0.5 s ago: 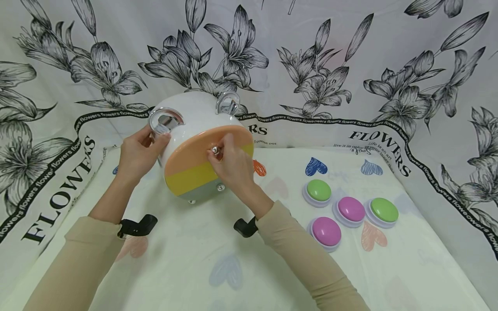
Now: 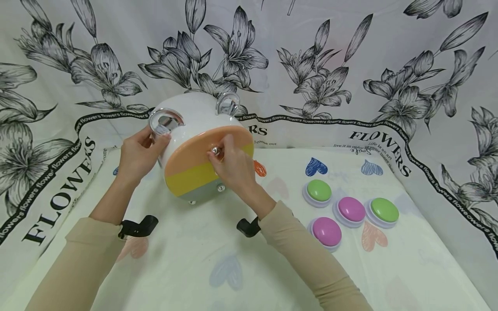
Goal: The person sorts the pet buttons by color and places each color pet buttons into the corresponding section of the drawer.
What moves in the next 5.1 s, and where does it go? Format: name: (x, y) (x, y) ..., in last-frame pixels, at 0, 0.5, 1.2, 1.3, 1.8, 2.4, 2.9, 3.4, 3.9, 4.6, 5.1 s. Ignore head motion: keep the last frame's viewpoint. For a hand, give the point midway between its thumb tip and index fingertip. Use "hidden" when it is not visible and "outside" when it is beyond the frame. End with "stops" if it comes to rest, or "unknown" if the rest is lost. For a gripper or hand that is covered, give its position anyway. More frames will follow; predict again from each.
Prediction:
yellow drawer: (204, 175) (204, 175) (204, 175) (208, 172) (208, 172) (209, 173) (212, 175) (213, 177) (215, 179) (218, 182) (219, 185)
right hand: (208, 150) (213, 159) (214, 175) (213, 175) (211, 172) (213, 173) (216, 177) (220, 182) (222, 188) (227, 196) (228, 200)

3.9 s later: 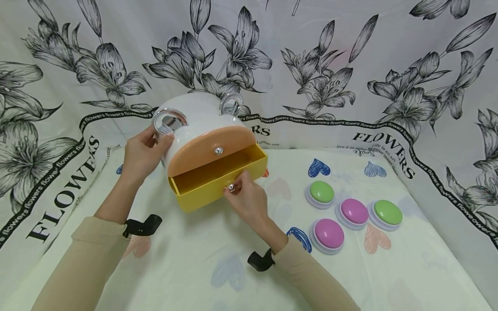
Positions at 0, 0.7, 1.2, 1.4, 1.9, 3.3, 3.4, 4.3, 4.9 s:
yellow drawer: (219, 179) (221, 182) (222, 185) (223, 185) (224, 187) (226, 191) stops
right hand: (225, 188) (230, 196) (231, 201) (232, 202) (235, 205) (238, 216) (238, 217) (288, 206) (316, 219)

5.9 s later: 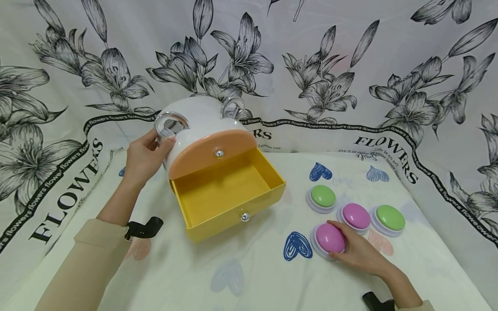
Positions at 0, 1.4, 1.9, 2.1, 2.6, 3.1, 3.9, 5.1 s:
pink pet button: (329, 239) (324, 208) (321, 189) (316, 179) (293, 168) (270, 166) (235, 179) (198, 198)
right hand: (323, 239) (318, 207) (316, 187) (312, 178) (289, 166) (264, 165) (227, 179) (189, 196)

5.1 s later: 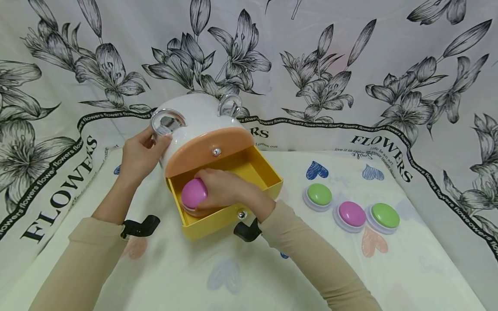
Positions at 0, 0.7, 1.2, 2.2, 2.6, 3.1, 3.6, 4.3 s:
right hand: (185, 194) (190, 197) (188, 193) (229, 169) (260, 166) (306, 172) (333, 192) (347, 211)

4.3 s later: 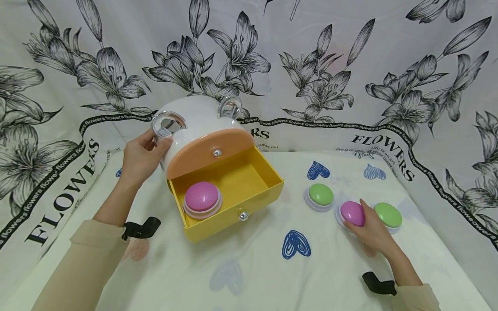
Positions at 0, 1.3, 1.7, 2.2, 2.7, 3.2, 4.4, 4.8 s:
pink pet button: (352, 215) (353, 205) (347, 192) (330, 180) (314, 167) (293, 158) (250, 167) (242, 173)
right hand: (348, 211) (351, 202) (345, 189) (329, 177) (312, 165) (290, 156) (243, 165) (234, 172)

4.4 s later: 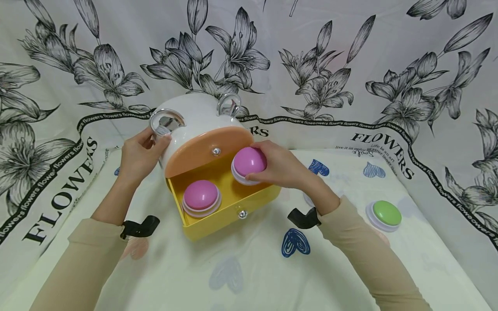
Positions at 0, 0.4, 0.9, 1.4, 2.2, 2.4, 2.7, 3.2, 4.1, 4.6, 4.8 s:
pink pet button: (249, 165) (241, 171) (235, 178) (236, 179) stops
right hand: (242, 163) (233, 170) (226, 176) (228, 178) (226, 173) (228, 167) (230, 165) (237, 174) (249, 209) (238, 217) (236, 217)

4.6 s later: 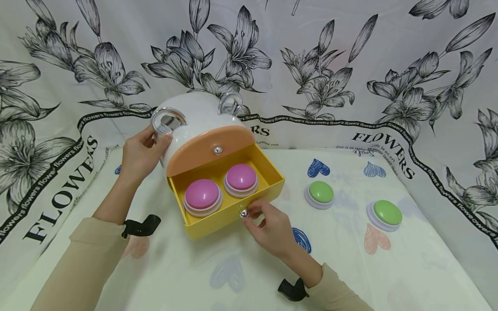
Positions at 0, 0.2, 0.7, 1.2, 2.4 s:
yellow drawer: (226, 191) (226, 191) (226, 191) (226, 191) (220, 182)
pink pet button: (203, 196) (203, 196) (203, 196) (203, 196) (196, 182)
pink pet button: (241, 180) (241, 180) (241, 180) (241, 180) (232, 165)
right hand: (240, 217) (238, 217) (236, 215) (236, 214) (226, 193)

